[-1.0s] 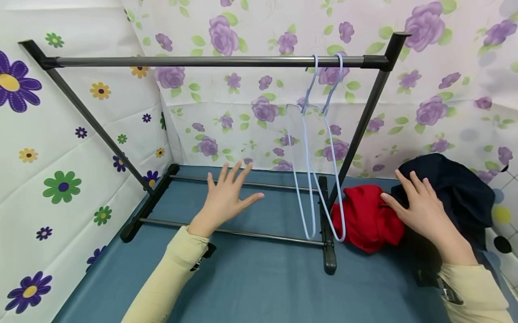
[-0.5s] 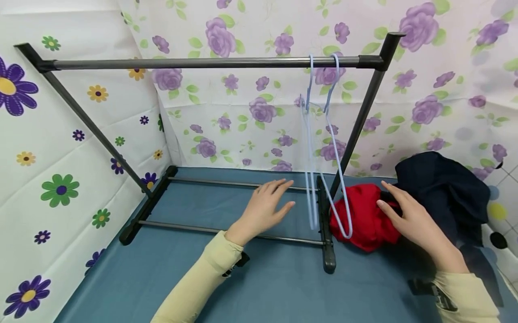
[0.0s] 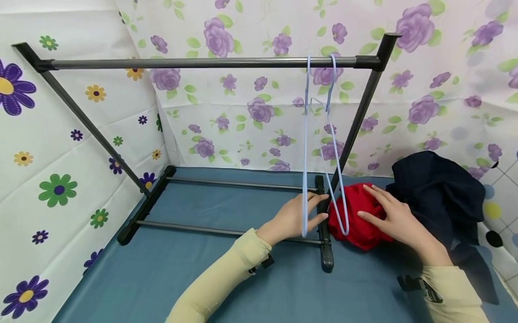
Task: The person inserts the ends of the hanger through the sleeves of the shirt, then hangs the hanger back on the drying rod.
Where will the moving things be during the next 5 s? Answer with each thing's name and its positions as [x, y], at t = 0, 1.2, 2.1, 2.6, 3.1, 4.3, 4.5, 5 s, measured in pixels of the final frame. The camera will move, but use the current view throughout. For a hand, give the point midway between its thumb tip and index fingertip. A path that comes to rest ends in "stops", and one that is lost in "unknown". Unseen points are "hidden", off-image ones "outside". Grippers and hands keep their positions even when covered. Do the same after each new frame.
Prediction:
red collared shirt: [359, 215] [359, 216] [360, 217] [363, 218] [359, 225] [331, 232] [328, 233] [314, 240]
left hand: [323, 204] [347, 218] [347, 215] [351, 213] [348, 218] [320, 221] [316, 222] [301, 229]
right hand: [356, 198] [353, 217] [355, 216] [359, 216] [357, 219] [330, 226] [325, 227] [308, 235]

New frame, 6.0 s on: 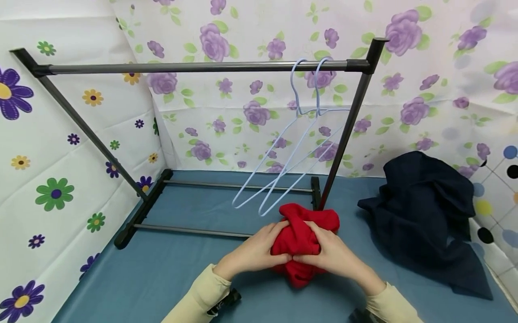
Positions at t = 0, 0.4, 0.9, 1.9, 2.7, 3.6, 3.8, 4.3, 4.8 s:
red collared shirt: [301, 240] [301, 240] [296, 243] [299, 245] [298, 247] [287, 214] [285, 216] [285, 251] [284, 252]
left hand: [288, 237] [287, 238] [274, 234] [287, 245] [282, 245] [245, 201] [241, 204] [246, 241] [229, 238]
right hand: [293, 237] [293, 238] [298, 233] [309, 243] [305, 244] [339, 217] [343, 219] [334, 243] [340, 239]

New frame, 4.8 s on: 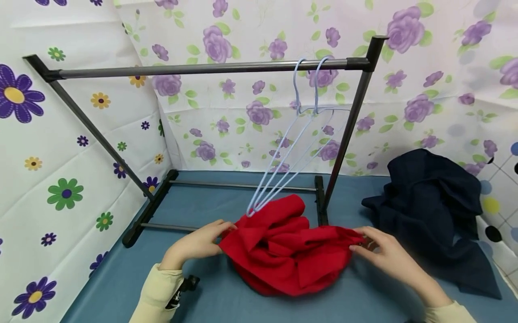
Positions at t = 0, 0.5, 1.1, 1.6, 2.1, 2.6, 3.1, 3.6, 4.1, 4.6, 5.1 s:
red collared shirt: [287, 250] [287, 256] [293, 260] [294, 262] [292, 262] [287, 253] [285, 250] [282, 243] [271, 254] stops
left hand: [233, 237] [242, 215] [285, 226] [293, 241] [288, 238] [268, 223] [254, 212] [247, 203] [234, 217] [236, 215] [250, 216]
right hand: [343, 238] [365, 230] [346, 270] [336, 279] [338, 276] [349, 246] [355, 204] [352, 191] [324, 223] [327, 222] [334, 247]

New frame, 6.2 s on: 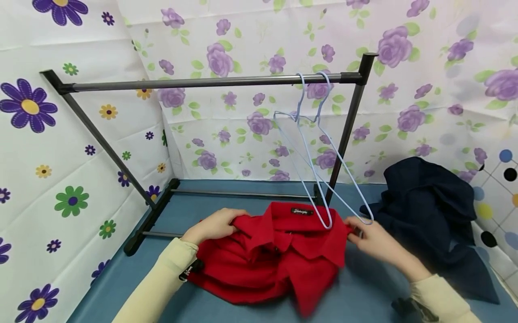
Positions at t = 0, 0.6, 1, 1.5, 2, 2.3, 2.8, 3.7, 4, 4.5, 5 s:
red collared shirt: [273, 256] [263, 231] [258, 243] [256, 256] [256, 257] [257, 256] [257, 256] [257, 258] [257, 258] [255, 252] [255, 249]
left hand: [243, 221] [222, 192] [213, 207] [211, 236] [213, 238] [218, 224] [246, 221] [244, 236] [236, 230] [220, 207] [220, 207]
right hand: [339, 231] [334, 189] [324, 205] [316, 236] [313, 246] [310, 231] [298, 240] [299, 243] [298, 232] [291, 210] [288, 201]

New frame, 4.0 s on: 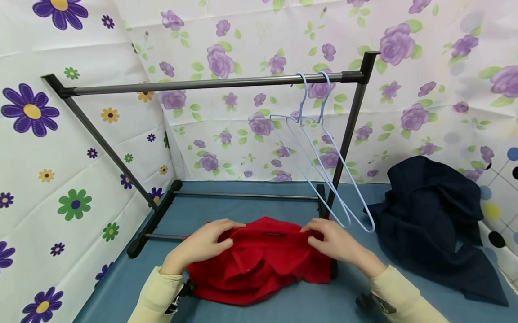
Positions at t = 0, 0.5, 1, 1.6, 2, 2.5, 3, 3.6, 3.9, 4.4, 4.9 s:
red collared shirt: [259, 259] [257, 254] stops
left hand: [238, 232] [222, 209] [222, 209] [228, 208] [231, 212] [226, 211] [235, 214] [230, 206] [229, 203] [225, 200] [224, 201]
right hand: [300, 234] [293, 212] [290, 202] [287, 203] [281, 205] [280, 207] [275, 207] stops

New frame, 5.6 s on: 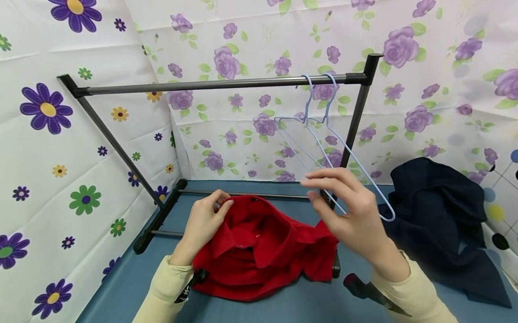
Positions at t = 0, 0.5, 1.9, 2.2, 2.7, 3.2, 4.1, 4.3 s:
light blue clothes hanger: [313, 158] [313, 158] [305, 153] [303, 151] [298, 149] [303, 142] [311, 155] [312, 160]
right hand: [302, 191] [325, 172] [329, 174] [327, 175] [329, 174] [336, 172] [357, 189] [361, 192]

